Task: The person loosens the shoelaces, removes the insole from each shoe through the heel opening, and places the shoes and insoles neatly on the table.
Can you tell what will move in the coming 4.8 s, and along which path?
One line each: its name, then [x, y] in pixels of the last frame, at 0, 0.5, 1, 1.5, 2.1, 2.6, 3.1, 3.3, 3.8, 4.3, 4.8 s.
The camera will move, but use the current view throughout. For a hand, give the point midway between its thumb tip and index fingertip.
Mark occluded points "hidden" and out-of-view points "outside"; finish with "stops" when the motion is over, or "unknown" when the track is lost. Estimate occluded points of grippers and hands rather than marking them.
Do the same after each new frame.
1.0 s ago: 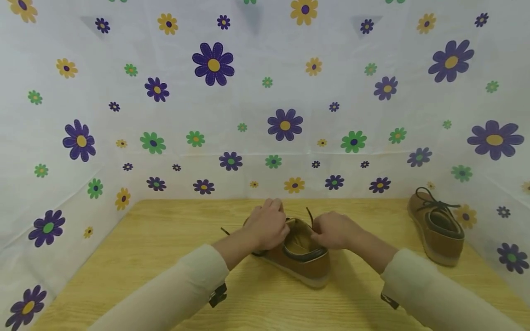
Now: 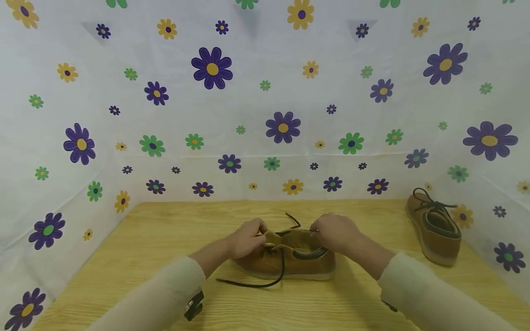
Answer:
right hand: [301, 233] [295, 224] [287, 234] [289, 233] [291, 238] [285, 239] [289, 239] [289, 242] [291, 243] [289, 238] [288, 232]

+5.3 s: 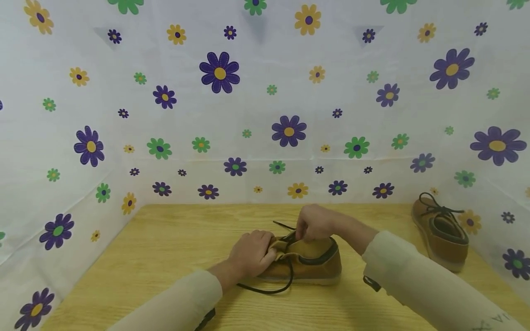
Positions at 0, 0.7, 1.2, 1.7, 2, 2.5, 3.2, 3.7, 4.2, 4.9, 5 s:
tan insole: [306, 248] [306, 246] [307, 247] [309, 247] [310, 246] [313, 246] [315, 245] [320, 244] [325, 241] [331, 239] [333, 239]
right hand: [292, 234] [292, 229] [297, 229] [302, 229] [306, 228] [311, 227] [314, 228] [321, 226] [327, 223] [336, 218] [337, 217]

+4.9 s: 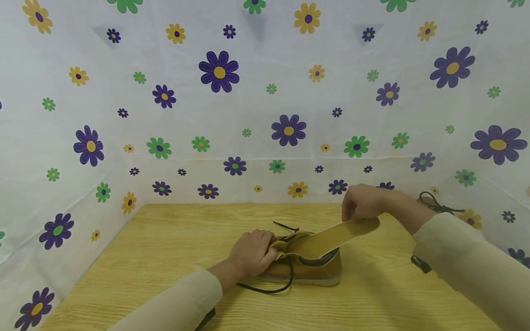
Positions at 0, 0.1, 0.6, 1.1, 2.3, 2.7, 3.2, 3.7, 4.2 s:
tan insole: [330, 238] [332, 238] [340, 235] [358, 228] [297, 203] [271, 214] [262, 229] stops
right hand: [336, 217] [337, 217] [345, 212] [365, 202] [310, 193] [284, 203] [284, 212] [286, 235] [286, 235]

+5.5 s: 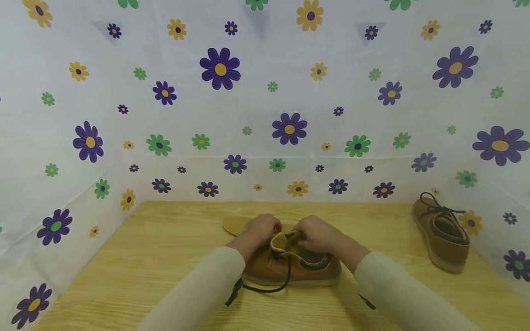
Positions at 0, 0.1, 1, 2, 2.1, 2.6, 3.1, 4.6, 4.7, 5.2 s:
brown leather shoe with black laces: [290, 262] [289, 262] [290, 262] [294, 264] [296, 264] [307, 263] [321, 258] [378, 241] stops
tan insole: [253, 227] [253, 227] [256, 225] [242, 223] [242, 223] [242, 223] [239, 224] [249, 228] stops
left hand: [269, 229] [268, 228] [266, 224] [253, 223] [253, 223] [254, 226] [249, 228] [234, 242] [238, 245] [252, 245]
right hand: [289, 237] [290, 237] [291, 237] [299, 237] [301, 238] [312, 240] [324, 238] [373, 229] [375, 227] [358, 219]

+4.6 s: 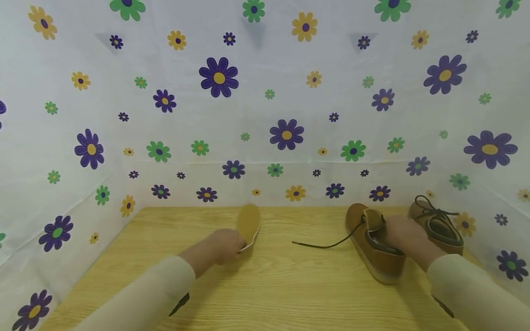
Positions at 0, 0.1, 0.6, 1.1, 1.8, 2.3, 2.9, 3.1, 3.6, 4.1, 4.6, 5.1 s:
brown leather shoe with black laces: [375, 244] [375, 243] [377, 239] [376, 241] [381, 239] [385, 244] [397, 236] [403, 235] [405, 232] [404, 230] [399, 230] [399, 230]
tan insole: [248, 232] [247, 232] [248, 234] [248, 234] [246, 235] [226, 237] [198, 237] [190, 237] [174, 237] [152, 236] [143, 235] [144, 234]
left hand: [234, 246] [237, 249] [251, 249] [249, 240] [245, 242] [226, 243] [201, 245] [193, 245] [177, 246] [159, 242] [148, 241] [152, 237]
right hand: [369, 232] [372, 229] [354, 222] [355, 227] [357, 227] [359, 224] [375, 222] [381, 221] [386, 219] [413, 225] [421, 230] [419, 230]

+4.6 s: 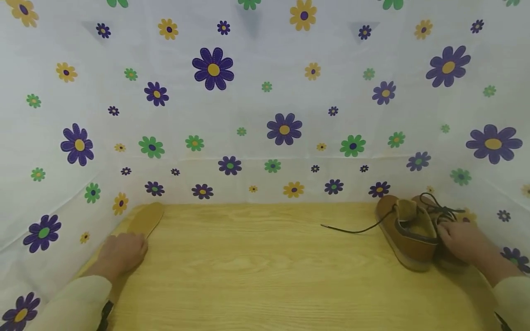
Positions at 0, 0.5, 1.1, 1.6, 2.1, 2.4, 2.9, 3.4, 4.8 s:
brown leather shoe with tied black laces: [443, 233] [442, 232] [447, 215] [436, 199] [405, 195] [385, 202] [350, 223] [324, 234] [299, 251]
left hand: [142, 240] [146, 236] [154, 236] [161, 232] [174, 231] [183, 230] [203, 228] [221, 229] [270, 230]
right hand: [422, 227] [419, 228] [429, 211] [420, 196] [398, 196] [377, 203] [340, 225] [313, 237] [301, 229]

